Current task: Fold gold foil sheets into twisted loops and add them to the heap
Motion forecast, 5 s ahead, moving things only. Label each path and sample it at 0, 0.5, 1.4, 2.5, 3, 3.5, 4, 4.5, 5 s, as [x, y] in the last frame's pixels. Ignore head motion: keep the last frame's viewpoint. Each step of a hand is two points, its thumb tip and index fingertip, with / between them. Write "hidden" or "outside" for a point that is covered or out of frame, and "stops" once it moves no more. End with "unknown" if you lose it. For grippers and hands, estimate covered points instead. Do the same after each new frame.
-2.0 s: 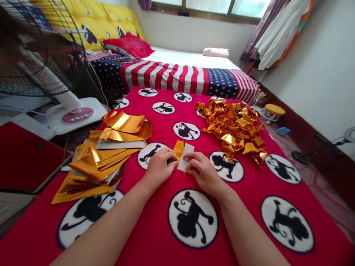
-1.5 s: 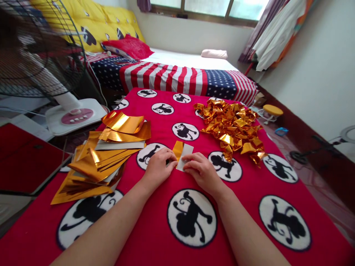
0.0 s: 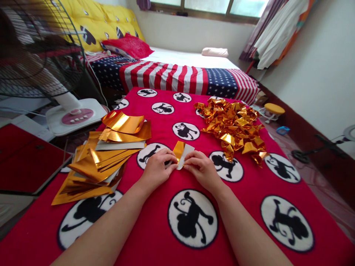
right hand: [185, 165]/[183, 167] [183, 160]/[184, 163] [183, 159]/[184, 162] [188, 159]/[189, 158] [194, 159]/[193, 158] [193, 159]/[192, 159] [184, 164]/[182, 165] [178, 165]/[182, 165] [180, 165]/[182, 166]

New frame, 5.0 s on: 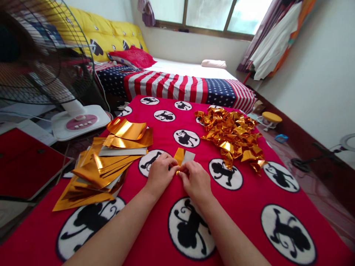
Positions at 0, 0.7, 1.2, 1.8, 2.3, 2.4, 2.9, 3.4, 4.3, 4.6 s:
small folded gold foil sheet: [184, 158] [182, 162] [183, 171] [182, 174] [182, 172] [183, 174] [188, 165] [185, 162] [183, 158] [185, 161]
left hand: [177, 166]/[178, 166] [179, 171]/[181, 171] [171, 162]/[176, 165] [173, 164]/[179, 166] [177, 168]/[179, 167] [177, 168]/[179, 168] [190, 177]/[191, 170] [182, 172]/[188, 172] [172, 165]/[177, 171] [180, 169]/[184, 167]
right hand: [181, 172]/[182, 173] [185, 150]/[186, 146] [191, 169]/[191, 167] [181, 160]/[186, 162] [188, 165]/[189, 162] [190, 170]/[193, 167] [192, 169]/[194, 178] [198, 172]/[191, 166] [195, 169]/[188, 162] [192, 168]/[187, 168]

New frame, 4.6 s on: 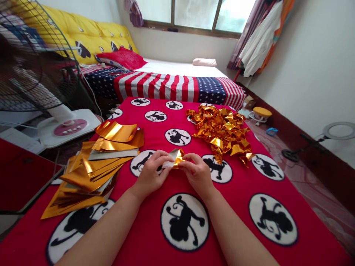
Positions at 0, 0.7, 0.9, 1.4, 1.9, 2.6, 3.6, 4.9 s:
left hand: [170, 167]/[174, 165] [170, 173]/[171, 176] [170, 171]/[170, 175] [169, 170]/[168, 174] [169, 171]/[168, 174] [169, 171]/[168, 175] [170, 171]/[176, 168] [163, 165]/[170, 167]
right hand: [182, 165]/[177, 165] [179, 171]/[180, 175] [179, 170]/[181, 174] [180, 169]/[181, 173] [179, 169]/[181, 172] [180, 168]/[181, 172] [188, 171]/[183, 172] [177, 168]/[174, 169]

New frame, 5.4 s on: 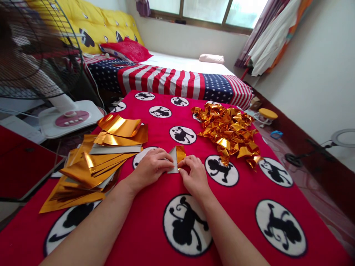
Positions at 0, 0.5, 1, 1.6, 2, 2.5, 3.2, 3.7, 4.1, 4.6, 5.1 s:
left hand: [170, 166]/[175, 168] [163, 158]/[173, 154] [173, 168]/[175, 168] [174, 164]/[174, 164] [174, 164]/[173, 163] [174, 162]/[176, 163] [175, 165]/[177, 164] [176, 166]/[176, 163] [175, 167]/[174, 164] [175, 165]/[172, 166] [175, 166]/[172, 163]

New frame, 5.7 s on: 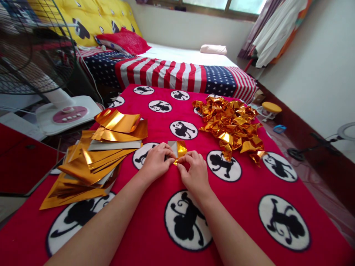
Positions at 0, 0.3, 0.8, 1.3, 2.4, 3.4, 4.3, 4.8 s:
small folded gold foil sheet: [177, 151] [177, 152] [176, 152] [178, 151] [179, 151] [180, 159] stops
left hand: [174, 159]/[176, 160] [170, 157]/[175, 159] [162, 149]/[170, 145] [164, 152]/[174, 151] [172, 155]/[179, 154] [173, 159]/[176, 158] [175, 156]/[174, 154] [175, 157]/[173, 153]
right hand: [179, 163]/[179, 164] [177, 165]/[178, 164] [183, 164]/[181, 164] [190, 160]/[186, 159] [187, 158]/[184, 158] [190, 161]/[187, 163] [189, 160]/[188, 161] [188, 161]/[188, 160]

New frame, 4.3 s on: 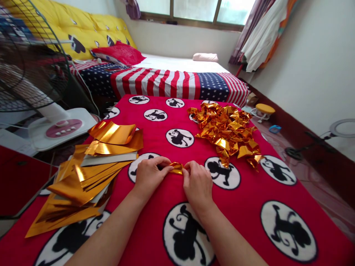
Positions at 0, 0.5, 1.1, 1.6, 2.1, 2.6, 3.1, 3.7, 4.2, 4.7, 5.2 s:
left hand: [172, 166]/[171, 164] [172, 167]/[170, 163] [172, 166]/[170, 165] [176, 169]/[175, 167] [178, 170]/[180, 170] [174, 165]/[174, 166] [176, 168]/[177, 168] [175, 165]/[174, 169] [175, 165]/[172, 177] [175, 166]/[173, 177] [174, 165]/[174, 166]
right hand: [186, 170]/[186, 171] [186, 170]/[186, 169] [187, 167]/[186, 170] [183, 168]/[182, 171] [182, 168]/[181, 173] [183, 168]/[182, 173] [181, 168]/[179, 173] [188, 165]/[186, 173] [184, 168]/[182, 178] [182, 167]/[182, 177] [187, 164]/[186, 169]

